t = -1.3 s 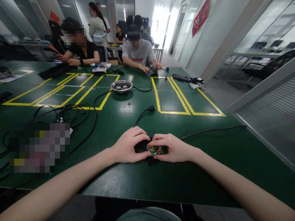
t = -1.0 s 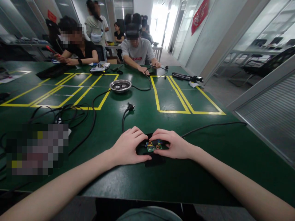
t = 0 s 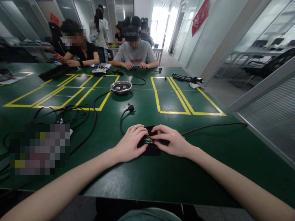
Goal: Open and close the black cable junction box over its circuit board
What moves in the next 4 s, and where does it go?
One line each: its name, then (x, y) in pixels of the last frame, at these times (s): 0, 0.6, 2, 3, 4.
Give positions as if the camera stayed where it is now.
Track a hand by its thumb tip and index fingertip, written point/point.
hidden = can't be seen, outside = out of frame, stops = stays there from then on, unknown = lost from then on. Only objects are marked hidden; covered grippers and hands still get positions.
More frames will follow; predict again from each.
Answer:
black junction box base: (151, 150) (151, 150) (151, 150) (148, 142) (148, 143)
left hand: (145, 145)/(151, 138) (145, 143)/(150, 134) (132, 144)/(132, 145) (132, 142)/(134, 143) (136, 140)/(133, 144)
right hand: (156, 142)/(150, 141) (159, 138)/(159, 139) (158, 143)/(157, 144) (156, 139)/(157, 143) (155, 136)/(159, 142)

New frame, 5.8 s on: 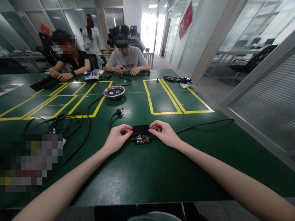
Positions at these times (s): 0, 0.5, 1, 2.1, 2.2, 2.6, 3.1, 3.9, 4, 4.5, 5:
circuit board with black power cord: (143, 139) (143, 139) (143, 141) (145, 145) (145, 145) (145, 145) (145, 144) (143, 142) (144, 142) (145, 145) (142, 143)
black junction box base: (143, 142) (143, 142) (143, 142) (145, 147) (145, 147) (145, 147) (145, 146) (143, 144) (144, 144) (145, 148) (141, 145)
black junction box lid: (141, 130) (142, 131) (142, 135) (144, 143) (144, 143) (145, 143) (145, 143) (143, 140) (144, 140) (145, 143) (141, 141)
left hand: (133, 131)/(133, 131) (133, 133)/(133, 134) (131, 139)/(133, 136) (140, 147)/(140, 142) (141, 147)/(140, 142) (144, 149)/(140, 143) (144, 148)/(144, 139) (141, 143)/(141, 135) (139, 143)/(141, 137) (145, 151)/(145, 136) (143, 147)/(141, 142)
right hand: (149, 130)/(149, 130) (150, 132)/(151, 130) (149, 138)/(148, 135) (145, 149)/(141, 142) (145, 149)/(142, 143) (145, 149)/(145, 144) (145, 148)/(145, 142) (147, 144)/(144, 139) (146, 146)/(143, 139) (145, 142)/(147, 147) (145, 146)/(143, 141)

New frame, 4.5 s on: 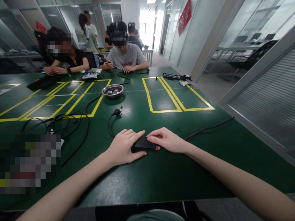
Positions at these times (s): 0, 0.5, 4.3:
circuit board with black power cord: (145, 144) (142, 142) (200, 107)
black junction box base: (145, 147) (141, 144) (199, 109)
black junction box lid: (145, 142) (141, 140) (199, 106)
left hand: (145, 150)/(145, 135) (143, 146)/(141, 141) (140, 148)/(144, 143)
right hand: (144, 141)/(147, 146) (145, 145)/(142, 140) (196, 108)/(200, 109)

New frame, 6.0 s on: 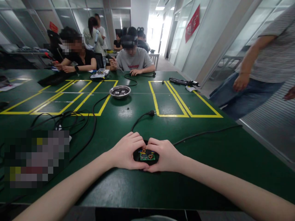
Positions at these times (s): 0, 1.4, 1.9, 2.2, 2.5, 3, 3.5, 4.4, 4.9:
circuit board with black power cord: (147, 155) (147, 142) (148, 141) (147, 137) (148, 136) (148, 144) (148, 142) stops
black junction box base: (147, 163) (150, 150) (150, 150) (150, 150) (150, 150) (150, 150) (150, 145) stops
left hand: (148, 167)/(144, 152) (142, 147)/(145, 140) (140, 140)/(140, 140) (139, 137)/(139, 139) (138, 135)/(139, 137) (135, 144)/(136, 145) (136, 142)/(137, 144) (137, 141)/(137, 144) (138, 136)/(137, 141)
right hand: (146, 168)/(145, 153) (152, 148)/(148, 139) (152, 145)/(149, 138) (152, 142)/(149, 133) (158, 131)/(161, 137) (157, 138)/(162, 145) (158, 135)/(165, 143) (155, 133)/(159, 141) (153, 132)/(157, 141)

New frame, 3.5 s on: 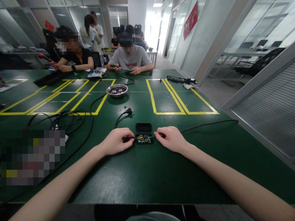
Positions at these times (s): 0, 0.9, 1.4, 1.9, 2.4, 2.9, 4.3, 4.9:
black junction box lid: (143, 127) (143, 127) (143, 127) (145, 127) (145, 130) (145, 131) (146, 133) (145, 136)
left hand: (133, 140)/(133, 142) (134, 139)/(134, 142) (134, 134)/(134, 139) (133, 132)/(135, 129) (133, 131)/(134, 132) (135, 132)/(135, 132) (135, 132)/(137, 131) (136, 134)/(138, 131)
right hand: (155, 133)/(162, 140) (151, 131)/(156, 138) (150, 130)/(155, 139) (152, 128)/(151, 129) (152, 129)/(152, 130) (151, 131)/(154, 131) (151, 130)/(150, 131) (152, 138)/(149, 137)

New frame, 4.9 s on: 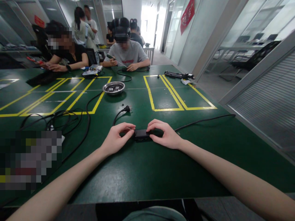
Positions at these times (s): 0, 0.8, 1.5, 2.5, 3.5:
left hand: (135, 132)/(136, 129) (138, 141)/(140, 133) (139, 139)/(140, 133) (143, 141)/(145, 131) (141, 141)/(141, 132)
right hand: (151, 135)/(148, 134) (149, 140)/(141, 133) (144, 140)/(141, 133) (144, 140)/(144, 134) (146, 139)/(144, 131)

